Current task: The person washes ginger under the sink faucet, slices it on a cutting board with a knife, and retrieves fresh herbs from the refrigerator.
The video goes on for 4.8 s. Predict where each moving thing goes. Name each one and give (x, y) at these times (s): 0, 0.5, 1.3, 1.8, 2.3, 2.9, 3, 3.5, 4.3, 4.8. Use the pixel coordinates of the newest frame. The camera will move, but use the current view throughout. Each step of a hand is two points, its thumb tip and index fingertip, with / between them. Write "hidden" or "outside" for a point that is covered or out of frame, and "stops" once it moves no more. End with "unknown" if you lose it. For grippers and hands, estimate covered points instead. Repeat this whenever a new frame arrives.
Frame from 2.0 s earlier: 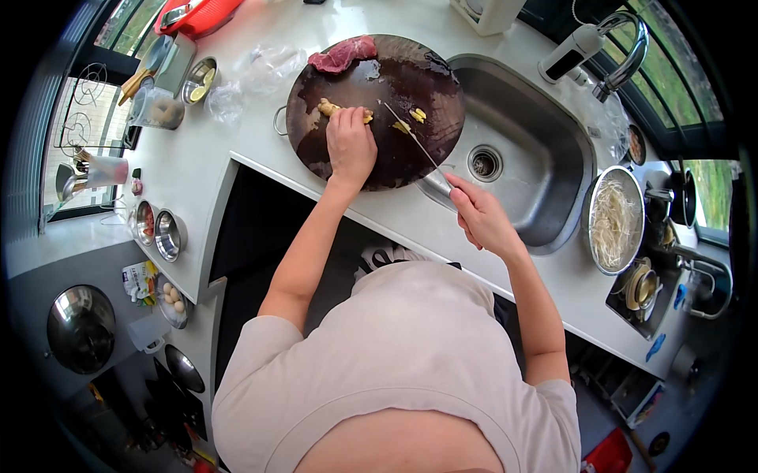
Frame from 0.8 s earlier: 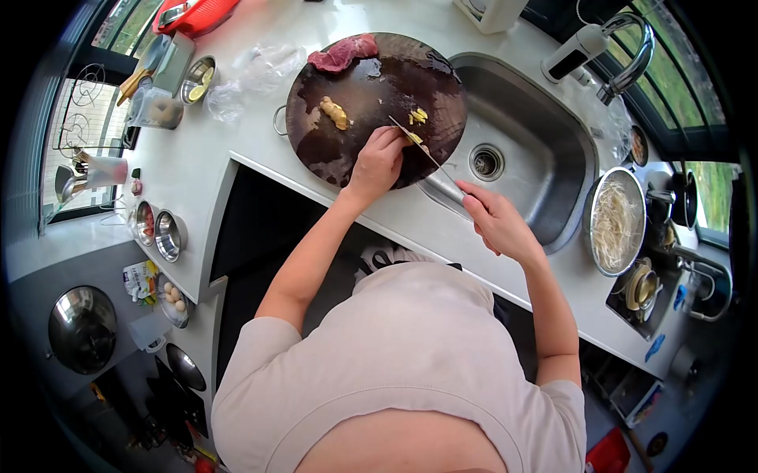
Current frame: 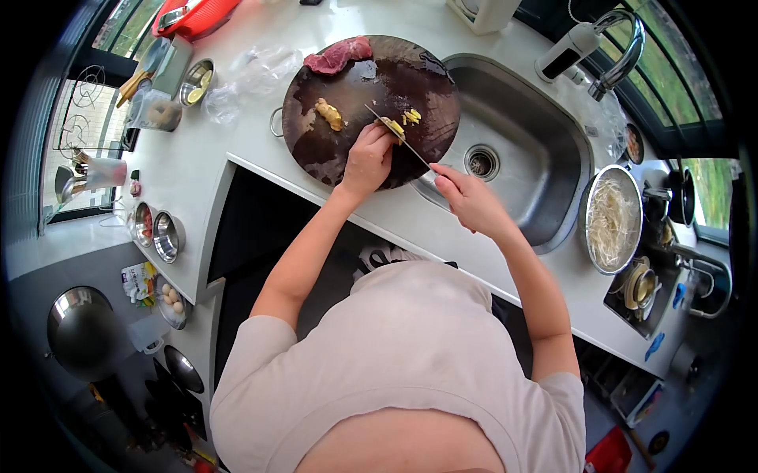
cleaver with black handle: (403, 141) (397, 126) (403, 131) (397, 138) (395, 124) (381, 117) (386, 115) (415, 164) (437, 149) (293, 164)
cut yellow ginger pieces: (393, 130) (386, 127) (385, 123) (386, 123) (384, 121) (389, 113) (387, 113) (390, 115) (404, 123) (252, 163)
left hand: (389, 144)/(397, 136) (382, 140)/(387, 134) (381, 138)/(385, 131) (382, 135)/(384, 129) (379, 134)/(382, 129) (379, 136)/(383, 131) (377, 137)/(383, 131) (407, 162)/(415, 141) (402, 122)/(382, 105) (257, 134)/(234, 128)
right hand: (441, 181)/(436, 172) (427, 161)/(417, 155) (439, 166)/(431, 162) (439, 178)/(434, 171) (432, 165)/(422, 158) (412, 156)/(405, 152) (414, 157)/(408, 148) (438, 199)/(446, 165) (473, 173)/(445, 182) (321, 179)/(307, 199)

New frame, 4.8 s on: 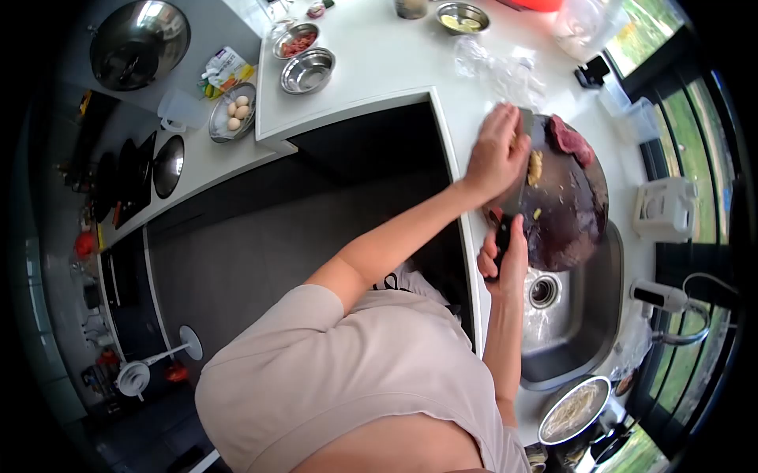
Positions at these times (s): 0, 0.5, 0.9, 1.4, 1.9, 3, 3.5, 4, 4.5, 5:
cleaver with black handle: (516, 183) (297, 24) (378, 12) (572, 181) (529, 184) hidden hidden hidden hidden hidden
cut yellow ginger pieces: (461, 127) (354, 57) (299, 32) (296, 43) (296, 43) hidden hidden hidden hidden hidden
left hand: (526, 139)/(514, 111) (289, 16)/(291, 13) (300, 28)/(295, 28) (389, 65)/(392, 59) (237, 194)/(236, 186) (178, 430)/(177, 429) (179, 449)/(179, 448) (170, 448)/(169, 446) (165, 446)/(165, 444) (164, 439)/(163, 439)
right hand: (522, 216)/(492, 210) (312, 28)/(302, 43) (393, 33)/(381, 45) (554, 204)/(570, 211) (508, 170)/(531, 163) (169, 422)/(169, 422) (171, 438)/(172, 438) (159, 433)/(159, 433) stops

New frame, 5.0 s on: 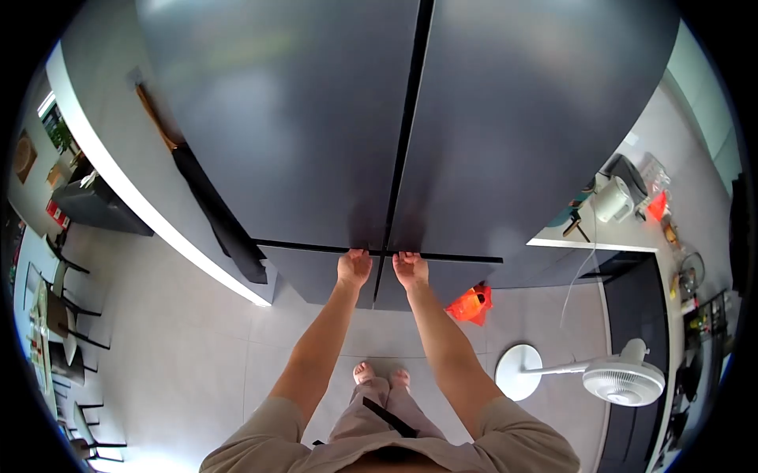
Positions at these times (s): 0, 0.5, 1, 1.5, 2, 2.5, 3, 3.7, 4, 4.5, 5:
gray upper-left refrigerator door: (296, 124) (285, 136) (136, 183) (121, 192) (169, 168) stops
gray upper-right refrigerator door: (521, 130) (541, 160) (632, 226) (610, 220) stops
clear-front crisper drawer: hidden hidden (452, 177) (452, 177) (452, 177) (460, 209) (458, 227) stops
green plastic bag: hidden hidden (469, 168) (469, 168) (469, 168) (469, 168) (469, 168) (452, 175) (465, 168) (472, 176) (464, 176)
clear plastic bag: hidden hidden hidden hidden hidden hidden hidden hidden (467, 200) (459, 214) (447, 220)
bunch of cilantro with roots: hidden hidden hidden hidden hidden hidden hidden hidden (475, 186) (475, 186) (443, 198)
left hand: (360, 253)/(358, 245) (350, 277)/(347, 272) (234, 340)/(240, 336) (208, 327)/(212, 325) (316, 245)/(313, 239) (326, 183)/(334, 194) (319, 177)/(339, 185) (459, 216)/(464, 203) (435, 204)/(454, 175) (430, 221)/(433, 219) (422, 215)/(423, 183)
right hand: (406, 258)/(413, 247) (443, 310)/(442, 309) (553, 347)/(542, 341) (502, 321)/(496, 316) (445, 193)/(443, 192) (453, 253)/(453, 249) (457, 295)/(451, 290) (485, 192)/(476, 170) (497, 188)/(487, 165) (484, 200)/(486, 193) (469, 210)/(463, 209)

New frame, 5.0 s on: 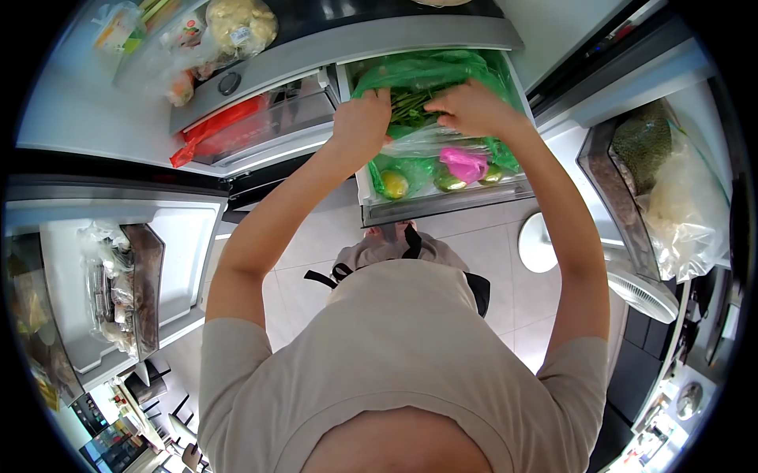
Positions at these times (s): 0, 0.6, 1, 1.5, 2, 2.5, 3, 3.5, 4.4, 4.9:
green plastic bag: (436, 77) (438, 77) (440, 72) (437, 74) (415, 85) (423, 87) (437, 81) (422, 89) (424, 81) (420, 68)
clear plastic bag: (424, 142) (424, 149) (431, 139) (430, 138) (395, 141) (418, 152) (436, 152) (459, 152) (439, 145) (444, 142)
bunch of cilantro with roots: (412, 109) (408, 121) (424, 106) (435, 93) (431, 105) (431, 121) (476, 104) (484, 106) (475, 98) (447, 97)
left hand: (388, 140)/(378, 97) (386, 154)/(385, 99) (389, 138)/(384, 86) (397, 146)/(397, 96) (343, 107)/(337, 105) (384, 146)/(385, 119) (383, 131)/(391, 116) (428, 138)/(438, 125) (409, 125)/(415, 115) (425, 96)/(434, 78)
right hand: (453, 120)/(445, 119) (423, 108)/(406, 99) (449, 104)/(432, 89) (456, 88)/(447, 71) (451, 100)/(439, 81) (448, 124)/(434, 104) (495, 111)/(481, 93) (483, 97)/(481, 81) (477, 89)/(474, 77) (449, 108)/(443, 88)

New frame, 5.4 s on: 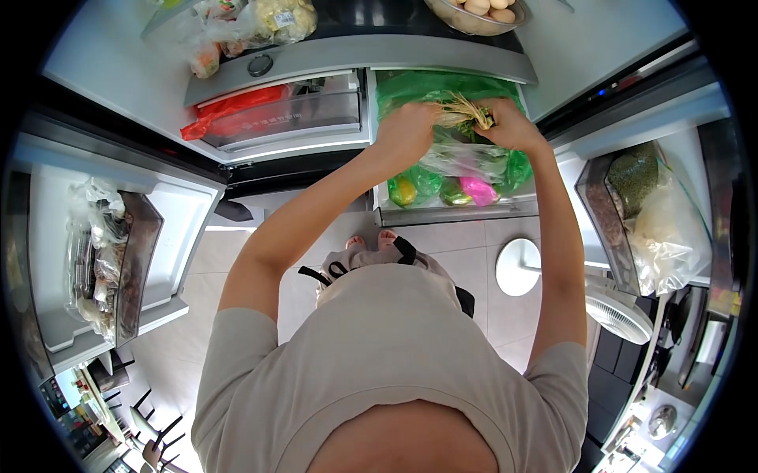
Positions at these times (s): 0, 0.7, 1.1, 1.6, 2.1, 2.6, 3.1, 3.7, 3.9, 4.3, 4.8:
green plastic bag: (448, 90) (445, 96) (443, 104) (436, 103) (429, 104) (424, 127) (457, 104) (477, 117) (480, 129) (474, 89) (455, 106)
clear plastic bag: (459, 157) (460, 165) (453, 176) (438, 177) (463, 184) (441, 202) (473, 150) (471, 146) (440, 106) (449, 69) (416, 147)
bunch of cilantro with roots: (467, 118) (478, 129) (499, 139) (547, 135) (538, 123) (542, 155) (580, 109) (613, 65) (622, 110) (591, 158) (562, 154)
left hand: (427, 130)/(430, 121) (434, 157)/(450, 133) (450, 174)/(455, 139) (425, 162)/(434, 154) (443, 163)/(461, 140) (456, 200)/(458, 171) (465, 120)/(468, 128) (437, 135)/(437, 121) (407, 74)/(419, 54) (428, 7)/outside (415, 121)/(417, 116)
right hand: (475, 128)/(467, 110) (482, 143)/(477, 121) (501, 146)/(496, 126) (580, 134)/(576, 111) (580, 95)/(571, 83) (593, 166)/(589, 151) (609, 100)/(613, 78) unknown

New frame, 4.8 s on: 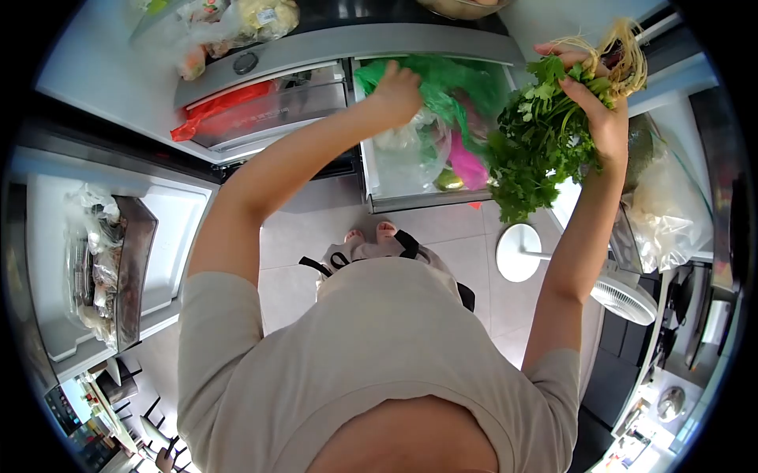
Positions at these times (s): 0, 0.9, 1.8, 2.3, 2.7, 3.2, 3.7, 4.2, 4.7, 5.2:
green plastic bag: (441, 89) (473, 143) stops
clear plastic bag: (405, 132) (409, 149) stops
bunch of cilantro with roots: (551, 128) (493, 136) (499, 141) (506, 144) (551, 135) (531, 121) (520, 127) (502, 113) (503, 117) (498, 123)
pink plastic bag of herbs: (467, 154) (435, 154) (434, 149) (462, 91) (513, 57) (521, 25) (506, 34) (438, 31) (461, 35) (446, 26)
left hand: (403, 108)/(405, 103) (394, 161)/(396, 150) (440, 132)/(435, 122) (442, 82)/(446, 91) (445, 110)/(443, 95) (492, 65)/(465, 19) (497, 50)/(491, 27) (445, 42)/(454, 33) (462, 48)/(462, 36) (447, 30)/(458, 25)
right hand: (567, 79)/(560, 68) (470, 107)/(459, 87) (486, 103)/(481, 90) (484, 101)/(486, 78) (585, 55)/(581, 43) (561, 24)/(552, 16) (517, 20)/(503, 6) (522, 18)/(490, 11) (519, 22)/(502, 30) (496, 37)/(493, 26)

